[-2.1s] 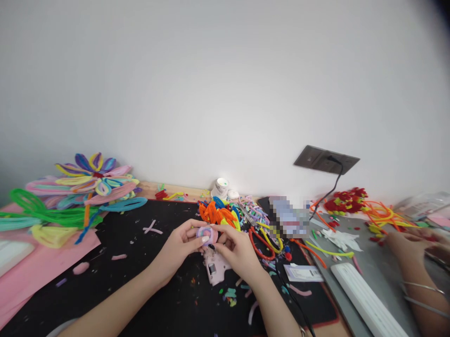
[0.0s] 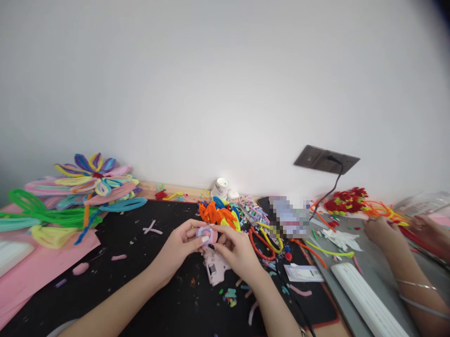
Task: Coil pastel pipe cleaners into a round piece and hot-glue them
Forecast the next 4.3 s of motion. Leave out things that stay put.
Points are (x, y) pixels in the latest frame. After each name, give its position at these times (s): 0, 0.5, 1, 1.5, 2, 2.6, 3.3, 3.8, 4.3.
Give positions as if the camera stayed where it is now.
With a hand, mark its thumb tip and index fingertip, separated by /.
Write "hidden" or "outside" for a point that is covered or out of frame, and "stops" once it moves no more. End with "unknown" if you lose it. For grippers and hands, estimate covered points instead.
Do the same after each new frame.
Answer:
round pastel pipe cleaner coil: (207, 235) (207, 235) (208, 235) (208, 233) (207, 234) (197, 228) (192, 225) (197, 229) (199, 232)
pink hot glue gun: (217, 265) (217, 265) (217, 265) (217, 265) (217, 265) (217, 265) (217, 263) (237, 226) (235, 227)
left hand: (209, 237)/(207, 229) (209, 236)/(207, 229) (209, 236)/(206, 229) (208, 231)/(205, 229) (210, 236)/(204, 221) (202, 225)/(195, 219) (199, 221)/(192, 217) (202, 223)/(196, 218) (202, 225)/(199, 221)
right hand: (214, 244)/(209, 231) (214, 244)/(209, 228) (214, 245)/(210, 224) (219, 240)/(213, 229) (221, 238)/(213, 230) (232, 230)/(235, 242) (235, 268)/(220, 252) (234, 240)/(231, 236) (231, 241)/(237, 247)

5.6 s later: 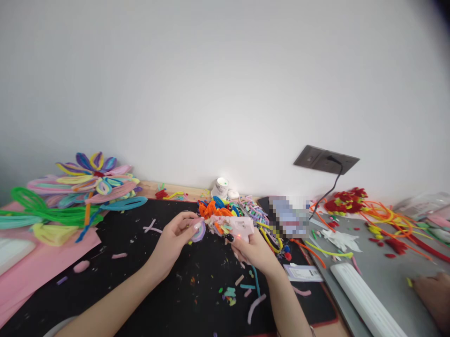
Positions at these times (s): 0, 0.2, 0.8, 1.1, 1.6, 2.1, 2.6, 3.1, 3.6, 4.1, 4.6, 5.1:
round pastel pipe cleaner coil: (198, 230) (198, 230) (196, 227) (195, 225) (194, 224) (198, 229) (198, 229) (188, 219) (189, 220) (198, 229) (202, 235) (203, 238)
pink hot glue gun: (236, 227) (235, 226) (235, 229) (234, 230) (231, 234) (236, 227) (236, 227) (226, 236) (217, 262) stops
left hand: (201, 222)/(198, 220) (200, 222)/(198, 219) (200, 220)/(196, 216) (198, 219)/(194, 216) (197, 219)/(192, 215) (201, 222)/(198, 220) (200, 222)/(197, 219) (190, 214)/(184, 210) (192, 215)/(184, 211) (200, 222)/(193, 218) (203, 228)/(201, 223) (203, 229)/(203, 225)
right hand: (230, 239)/(237, 248) (230, 239)/(237, 249) (229, 241)/(237, 248) (230, 244)/(235, 248) (229, 248)/(236, 254) (230, 240)/(238, 249) (230, 240)/(238, 248) (229, 254)/(228, 249) (237, 237)/(235, 240) (258, 210)/(253, 210) (260, 206)/(256, 203) (237, 221)/(232, 218)

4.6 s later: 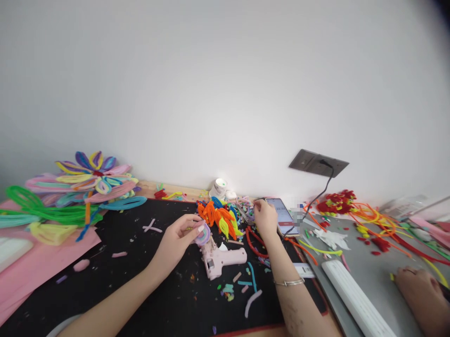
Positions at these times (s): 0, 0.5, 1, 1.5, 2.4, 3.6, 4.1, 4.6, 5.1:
round pastel pipe cleaner coil: (202, 234) (203, 236) (203, 235) (204, 234) (207, 241) (208, 241) (209, 243) (209, 243) (207, 238)
short pink pipe cleaner: hidden (230, 216) (223, 222) (225, 222) (216, 228) stops
left hand: (204, 227)/(201, 222) (204, 228)/(203, 224) (203, 227)/(200, 224) (204, 226)/(199, 224) (206, 234)/(205, 234) (207, 234)/(204, 233) (207, 235)/(207, 229) (207, 236)/(207, 234) (204, 230)/(204, 228)
right hand: (257, 207)/(253, 204) (236, 220)/(230, 218) (231, 228)/(225, 225) (232, 229)/(229, 226) (226, 233)/(217, 230) (225, 236)/(214, 233) (227, 237)/(215, 234) (226, 239)/(214, 235) (225, 239)/(216, 232)

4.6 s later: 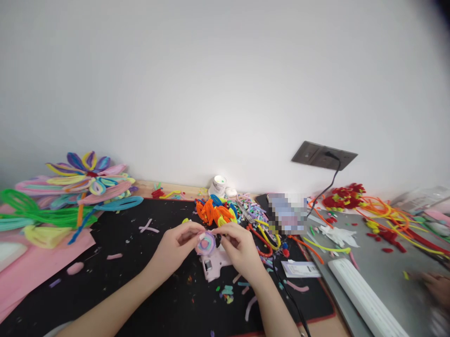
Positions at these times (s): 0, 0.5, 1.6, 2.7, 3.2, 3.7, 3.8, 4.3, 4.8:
right hand: (224, 239)/(210, 235) (223, 239)/(213, 231) (221, 240)/(211, 233) (220, 240)/(210, 232) (221, 239)/(212, 232) (219, 241)/(210, 234) (220, 241)/(211, 233) (217, 243)/(212, 233) (214, 248)/(209, 234)

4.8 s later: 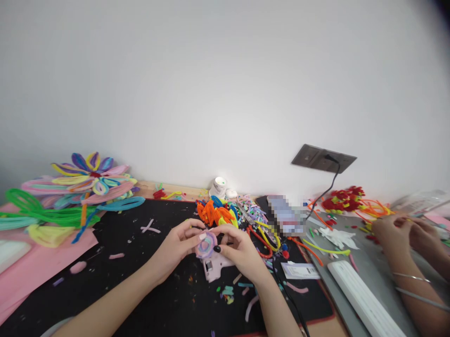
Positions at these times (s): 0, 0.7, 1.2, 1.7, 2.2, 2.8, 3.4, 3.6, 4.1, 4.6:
left hand: (207, 235)/(204, 229) (208, 234)/(202, 234) (208, 236)/(202, 237) stops
right hand: (215, 249)/(210, 235) (215, 250)/(209, 233) (214, 251)/(210, 237) (213, 253)/(210, 237) (211, 258)/(209, 236) stops

